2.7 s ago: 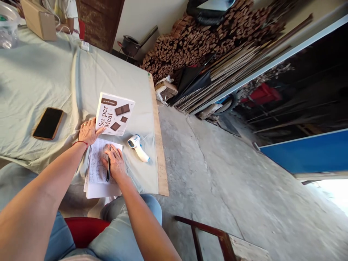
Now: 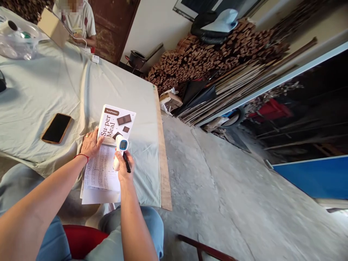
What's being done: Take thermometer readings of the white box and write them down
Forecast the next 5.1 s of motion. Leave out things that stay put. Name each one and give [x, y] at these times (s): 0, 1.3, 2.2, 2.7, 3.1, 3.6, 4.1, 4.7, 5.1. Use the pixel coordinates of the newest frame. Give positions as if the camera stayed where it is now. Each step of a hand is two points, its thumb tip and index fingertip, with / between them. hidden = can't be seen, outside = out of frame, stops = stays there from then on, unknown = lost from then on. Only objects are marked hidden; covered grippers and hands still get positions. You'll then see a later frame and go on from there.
white Super Meal box: [116, 124] [116, 118] [112, 118] stops
white and blue infrared thermometer: [120, 149] [120, 148] [137, 157] stops
black pen: [127, 162] [126, 158] [130, 157] [127, 154] [129, 155] [131, 157] [128, 157] stops
left hand: [102, 137]/[99, 129] [105, 144]/[104, 128] [108, 149]/[106, 144] [111, 157]/[106, 143] [109, 158]/[109, 146] [111, 175]/[112, 163] [113, 175]/[113, 159] [114, 178]/[113, 158] [114, 178]/[113, 158]

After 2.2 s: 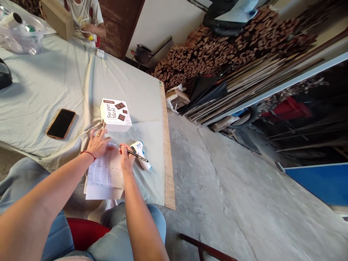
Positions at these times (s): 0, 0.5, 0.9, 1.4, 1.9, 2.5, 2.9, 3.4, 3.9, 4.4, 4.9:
left hand: [111, 146]/[110, 141] [114, 153]/[109, 139] [112, 155]/[112, 143] [114, 171]/[115, 159] [116, 172]/[116, 156] stops
right hand: [124, 145]/[120, 146] [119, 147]/[119, 148] [121, 147]/[121, 148] [122, 148]/[122, 148] [119, 148]/[119, 149] [119, 149]/[119, 150] stops

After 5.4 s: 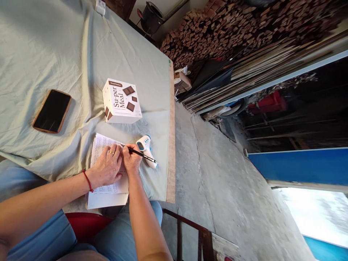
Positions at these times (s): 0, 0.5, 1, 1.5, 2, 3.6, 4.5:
white Super Meal box: [122, 101] [122, 101] [122, 101] [117, 101] [110, 107] hidden [121, 110]
white and blue infrared thermometer: [146, 151] [146, 151] [146, 151] [146, 151] [146, 151] [116, 143] [141, 153]
black pen: [140, 154] [141, 154] [144, 165] [145, 116] [139, 141] [126, 165] [146, 174]
left hand: [121, 173]/[120, 152] [121, 173]/[119, 152] [120, 172]/[117, 155] [112, 138]/[106, 118] [99, 120]/[90, 109] unknown
right hand: [127, 146]/[125, 148] [128, 146]/[126, 148] [140, 146]/[138, 144] [132, 106]/[138, 112] [127, 129]/[134, 130] [112, 149]/[119, 149] [137, 159]/[145, 159]

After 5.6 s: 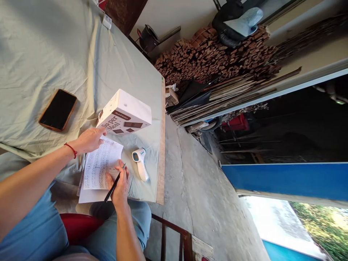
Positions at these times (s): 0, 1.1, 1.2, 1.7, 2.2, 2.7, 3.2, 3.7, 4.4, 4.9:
white and blue infrared thermometer: [140, 164] [140, 164] [140, 164] [140, 164] [140, 164] [140, 164] [140, 164] [140, 164] [140, 164] [139, 156]
black pen: [114, 185] [134, 157] [133, 157] [129, 155] [127, 155] [128, 155] [129, 155] [129, 155] [130, 155] [142, 176]
left hand: [100, 140]/[104, 136] [106, 150]/[104, 150] [106, 150]/[104, 151] [104, 150]/[104, 150] [104, 150]/[104, 150] [104, 150]/[105, 150] [104, 150]/[104, 150] [105, 151]/[104, 150] [104, 150]/[104, 152] [100, 134]/[101, 122]
right hand: [108, 173]/[113, 169] [120, 146]/[116, 145] [119, 146]/[116, 146] [115, 146]/[112, 147] [114, 145]/[112, 146] [115, 145]/[113, 147] [116, 146]/[113, 147] [116, 145]/[114, 147] [117, 146]/[115, 147] [139, 154]/[137, 153]

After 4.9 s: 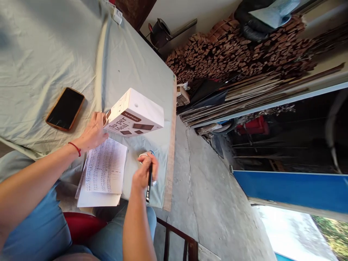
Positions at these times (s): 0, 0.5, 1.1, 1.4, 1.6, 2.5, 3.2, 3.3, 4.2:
white and blue infrared thermometer: [147, 159] [145, 160] [132, 147] [131, 146] [130, 146] [143, 155] [147, 166] stops
black pen: [149, 181] [152, 179] [146, 172] [143, 168] [141, 169] [146, 180] [148, 177] [145, 170] [134, 160]
right hand: [147, 157]/[144, 156] [142, 164]/[149, 166] [131, 153]/[135, 153] [130, 150]/[133, 150] [128, 149]/[132, 150] [138, 160]/[145, 162] [139, 160]/[137, 157] [132, 156]/[131, 154] [121, 149]/[120, 151]

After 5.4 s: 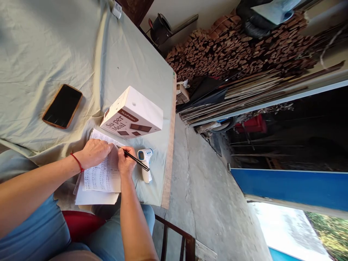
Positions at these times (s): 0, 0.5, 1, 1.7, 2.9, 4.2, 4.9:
white and blue infrared thermometer: [146, 165] [146, 165] [146, 165] [146, 165] [133, 143] [135, 145] [148, 159]
black pen: [134, 158] [135, 158] [134, 158] [137, 160] [144, 167] [143, 172] [148, 176]
left hand: [105, 149]/[107, 149] [106, 149]/[107, 150] [106, 149]/[107, 149] [105, 149]/[107, 149] [113, 118]/[110, 120] [111, 122]/[113, 109] [106, 129]/[103, 131]
right hand: [121, 148]/[120, 150] [122, 148]/[121, 150] [122, 148]/[121, 150] [126, 149]/[125, 151] [133, 149]/[136, 150] [133, 151]/[138, 154] [150, 163]/[153, 160]

